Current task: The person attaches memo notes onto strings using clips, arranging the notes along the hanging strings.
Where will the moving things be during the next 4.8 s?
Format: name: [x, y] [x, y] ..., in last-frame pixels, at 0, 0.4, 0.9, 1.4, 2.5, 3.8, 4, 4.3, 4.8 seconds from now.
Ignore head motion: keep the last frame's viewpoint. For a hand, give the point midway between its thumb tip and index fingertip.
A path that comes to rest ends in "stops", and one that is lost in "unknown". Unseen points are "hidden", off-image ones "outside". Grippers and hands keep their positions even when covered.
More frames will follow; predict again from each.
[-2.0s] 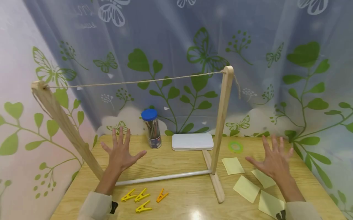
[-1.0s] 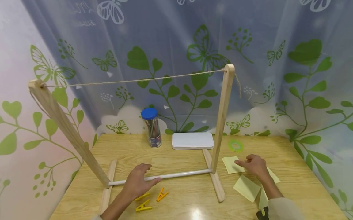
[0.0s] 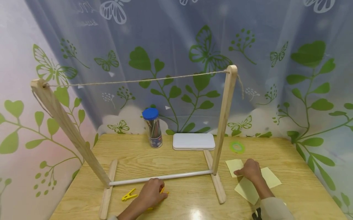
orange clothespin: [164, 192] [163, 189] [165, 183] [161, 168] [175, 114] [194, 72] [197, 76] [198, 79] [198, 79]
yellow memo note: [234, 167] [233, 167] [238, 164] [245, 163] [224, 136] [197, 101] [198, 99] [200, 97] [200, 97]
left hand: [165, 189] [164, 188] [169, 180] [165, 162] [178, 115] [196, 69] [197, 74] [198, 76] [199, 76]
right hand: [237, 168] [236, 170] [238, 164] [244, 164] [225, 143] [198, 110] [198, 108] [199, 105] [199, 104]

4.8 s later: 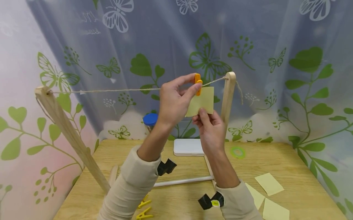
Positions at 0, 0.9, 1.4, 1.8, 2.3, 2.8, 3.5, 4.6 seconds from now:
yellow clothespin: [145, 203] [145, 203] [145, 203] [145, 203] [145, 203] [145, 203] [145, 198] [146, 194]
yellow memo note: [269, 184] [269, 184] [269, 184] [269, 184] [269, 184] [269, 184] [267, 182] [273, 176]
left hand: [198, 81] [197, 78] [190, 77] [177, 99] [165, 158] [150, 184] [150, 194] [151, 191]
right hand: [199, 109] [200, 112] [198, 113] [201, 128] [231, 158] [254, 169] [268, 182] [273, 176]

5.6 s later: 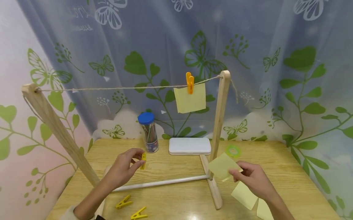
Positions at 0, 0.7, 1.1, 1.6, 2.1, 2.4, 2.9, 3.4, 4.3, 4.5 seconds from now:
yellow clothespin: [143, 160] [148, 124] [153, 105] [156, 83] [156, 82] [156, 85] [156, 86] stops
yellow memo note: [224, 167] [183, 143] [169, 128] [160, 115] [160, 111] stops
left hand: [147, 155] [149, 120] [153, 102] [155, 79] [155, 76] [155, 79] stops
right hand: [229, 170] [187, 149] [174, 136] [165, 125] [164, 120] [165, 117] stops

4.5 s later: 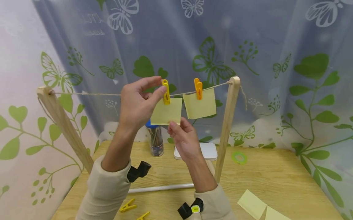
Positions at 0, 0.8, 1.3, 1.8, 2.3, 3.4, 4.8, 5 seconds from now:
yellow clothespin: [129, 206] [129, 206] [129, 206] [129, 206] [131, 203] [134, 202] [139, 163] [139, 154]
yellow memo note: [252, 204] [252, 204] [252, 204] [252, 204] [250, 203] [255, 204] [214, 172] [202, 162]
left hand: [165, 85] [146, 120] [145, 167] [139, 189] [139, 200] [141, 199] [143, 156] [141, 146]
right hand: [171, 120] [188, 162] [227, 177] [244, 184] [251, 194] [254, 197] [210, 170] [197, 164]

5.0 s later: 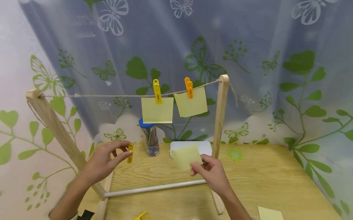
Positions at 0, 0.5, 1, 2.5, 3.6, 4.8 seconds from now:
yellow clothespin: [130, 153] [125, 123] [124, 100] [123, 96] stops
yellow memo note: [187, 158] [155, 146] [130, 137] [126, 119] [125, 115] [122, 114]
left hand: [135, 147] [127, 119] [123, 94] [124, 89] [127, 89] [109, 112]
right hand: [191, 162] [160, 153] [139, 145] [131, 127] [129, 127] [154, 159]

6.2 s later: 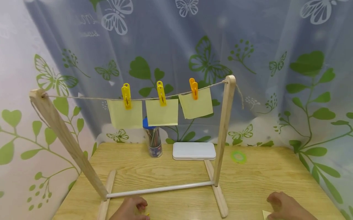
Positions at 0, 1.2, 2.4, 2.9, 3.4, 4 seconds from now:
yellow clothespin: [147, 216] [144, 212] [133, 188] [123, 167] [106, 142] [94, 113]
yellow memo note: [268, 215] [270, 216] [227, 186] [185, 173] [156, 161] [121, 150]
left hand: [150, 207] [151, 208] [140, 179] [129, 160] [111, 138] [97, 111]
right hand: [262, 202] [266, 212] [227, 183] [190, 174] [162, 164] [133, 160]

